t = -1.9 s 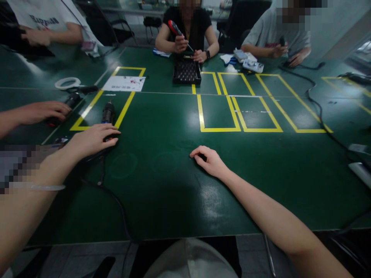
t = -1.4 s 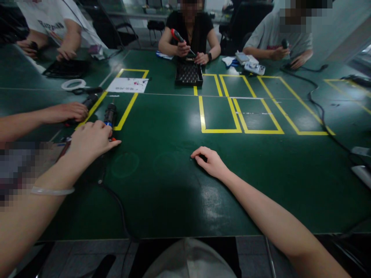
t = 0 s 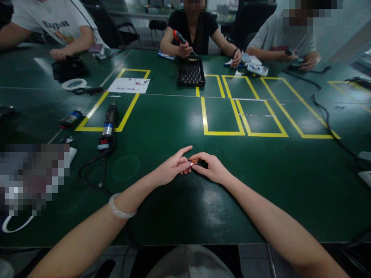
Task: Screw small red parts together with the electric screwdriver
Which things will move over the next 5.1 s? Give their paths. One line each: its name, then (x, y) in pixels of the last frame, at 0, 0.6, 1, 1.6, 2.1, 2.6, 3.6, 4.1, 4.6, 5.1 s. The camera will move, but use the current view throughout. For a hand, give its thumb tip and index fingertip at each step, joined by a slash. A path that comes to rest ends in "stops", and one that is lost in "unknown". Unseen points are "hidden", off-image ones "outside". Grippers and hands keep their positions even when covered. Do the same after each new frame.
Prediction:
black and blue corded electric screwdriver: (108, 127) (108, 127) (108, 127) (108, 127) (108, 127) (108, 127) (108, 127) (108, 127) (115, 128) (157, 135)
small red part with metal clip: (192, 162) (192, 163) (193, 161) (191, 163) (190, 164) (190, 165) (192, 162) (192, 162) (193, 160) (196, 155)
left hand: (192, 163)/(193, 148) (191, 159)/(188, 170) (192, 164)/(190, 167) (191, 166)/(188, 164) (188, 161)/(188, 164) (190, 163)/(186, 164) (135, 143)/(134, 140) (104, 161)/(92, 170) (132, 150)/(124, 155) (178, 158)/(171, 161)
right hand: (193, 167)/(189, 162) (192, 167)/(191, 164) (193, 167)/(191, 160) (193, 168)/(191, 163) (192, 167)/(191, 165) (192, 170)/(190, 163) (194, 165)/(192, 161) (194, 165)/(192, 161) (195, 163)/(192, 159) (198, 157)/(196, 154)

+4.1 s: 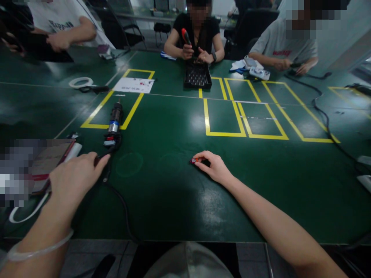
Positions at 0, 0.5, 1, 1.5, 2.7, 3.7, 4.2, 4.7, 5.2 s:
black and blue corded electric screwdriver: (115, 124) (122, 125) (162, 132) (185, 138) (186, 137) (117, 124) (106, 126) stops
small red part with metal clip: (194, 161) (195, 159) (198, 154) (198, 155) (195, 157) (119, 139) (107, 141) (187, 153) (195, 156)
left hand: (109, 156)/(97, 165) (136, 147)/(128, 152) (181, 156)/(174, 159) (192, 174)/(185, 174) (196, 157)/(194, 157) (124, 143)/(121, 141) (114, 142)/(100, 140) (188, 152)/(191, 152) (195, 161)/(196, 152)
right hand: (196, 163)/(194, 160) (197, 161)/(194, 158) (200, 156)/(198, 153) (200, 157)/(198, 153) (205, 159)/(197, 158) (203, 158)/(198, 155) (203, 159)/(197, 156) (202, 159)/(196, 155) (196, 161)/(195, 156)

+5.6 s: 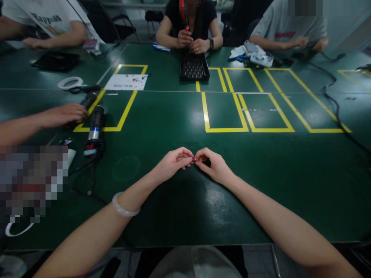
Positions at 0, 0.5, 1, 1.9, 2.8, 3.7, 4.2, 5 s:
black and blue corded electric screwdriver: (94, 130) (94, 130) (94, 130) (94, 130) (100, 130) (179, 141) stops
left hand: (193, 159)/(193, 158) (193, 163)/(192, 156) (193, 162)/(193, 157) (179, 150)/(181, 145) (116, 154)/(107, 159) (191, 177)/(185, 179) (192, 184)/(183, 185) (197, 165)/(196, 158)

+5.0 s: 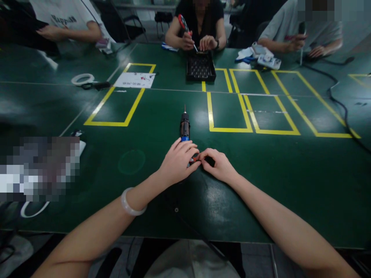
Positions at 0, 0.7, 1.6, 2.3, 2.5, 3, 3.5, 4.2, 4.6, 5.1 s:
black and blue corded electric screwdriver: (185, 138) (152, 131) (121, 124) (121, 124) (121, 124) (121, 124) (121, 124) (121, 124) (121, 124) (129, 124)
small red part with metal clip: (195, 160) (155, 148) (126, 140) (188, 150) (197, 149) (198, 154) stops
left hand: (200, 161)/(199, 155) (160, 150)/(161, 150) (130, 143)/(121, 137) (190, 147)/(192, 149) (197, 148)/(202, 144) (198, 149)/(201, 144) (201, 156)/(200, 158) (192, 157)/(195, 150) (115, 147)/(109, 146) (142, 149)/(135, 154)
right hand: (203, 161)/(201, 162) (203, 160)/(200, 160) (202, 160)/(198, 160) (203, 159)/(198, 158) (203, 156)/(200, 152) (201, 157)/(200, 152) (202, 159)/(201, 150) (202, 159)/(201, 154) stops

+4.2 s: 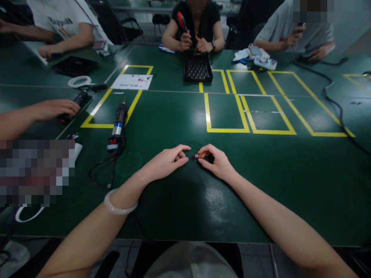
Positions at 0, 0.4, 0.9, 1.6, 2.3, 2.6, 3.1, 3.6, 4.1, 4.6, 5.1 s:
black and blue corded electric screwdriver: (118, 127) (118, 127) (127, 126) (181, 138) (182, 139) (181, 138) (181, 137) (142, 129) (112, 125) stops
small red part with metal clip: (198, 156) (197, 157) (198, 156) (201, 154) (193, 158) (191, 159) (186, 159) (145, 147) (115, 142) (125, 143) (159, 145)
left hand: (189, 159)/(193, 151) (112, 150)/(107, 148) (140, 151)/(133, 156) (196, 175)/(189, 177) (189, 179)/(181, 182) (190, 166)/(184, 168) (188, 161)/(191, 157) (150, 151)/(151, 146) (119, 145)/(115, 137) (121, 145)/(116, 138) (158, 148)/(162, 143)

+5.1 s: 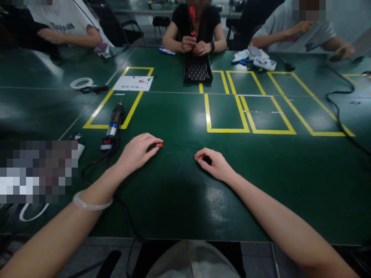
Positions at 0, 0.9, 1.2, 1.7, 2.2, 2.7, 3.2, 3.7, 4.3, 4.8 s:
black and blue corded electric screwdriver: (113, 127) (113, 127) (113, 127) (113, 127) (113, 127) (113, 127) (126, 127) (171, 133) (187, 137) (186, 137)
small red part with metal clip: (159, 145) (195, 156) (195, 156) (196, 156) (195, 158) (194, 158) (196, 157) (203, 148) (197, 156) (196, 156)
left hand: (159, 148)/(163, 143) (194, 158)/(196, 156) (196, 160)/(196, 154) (195, 158)/(194, 157) (194, 160)/(194, 156) (112, 148)/(104, 146) (144, 150)/(134, 156) (191, 163)/(181, 165) (195, 176)/(187, 177) (196, 176)/(186, 177)
right hand: (199, 161)/(195, 159) (198, 161)/(196, 156) (198, 159)/(198, 156) (197, 163)/(196, 154) (197, 161)/(196, 158) (197, 161)/(197, 157) (198, 160)/(197, 157) (204, 151)/(204, 148) (200, 160)/(198, 155) (203, 156)/(198, 154)

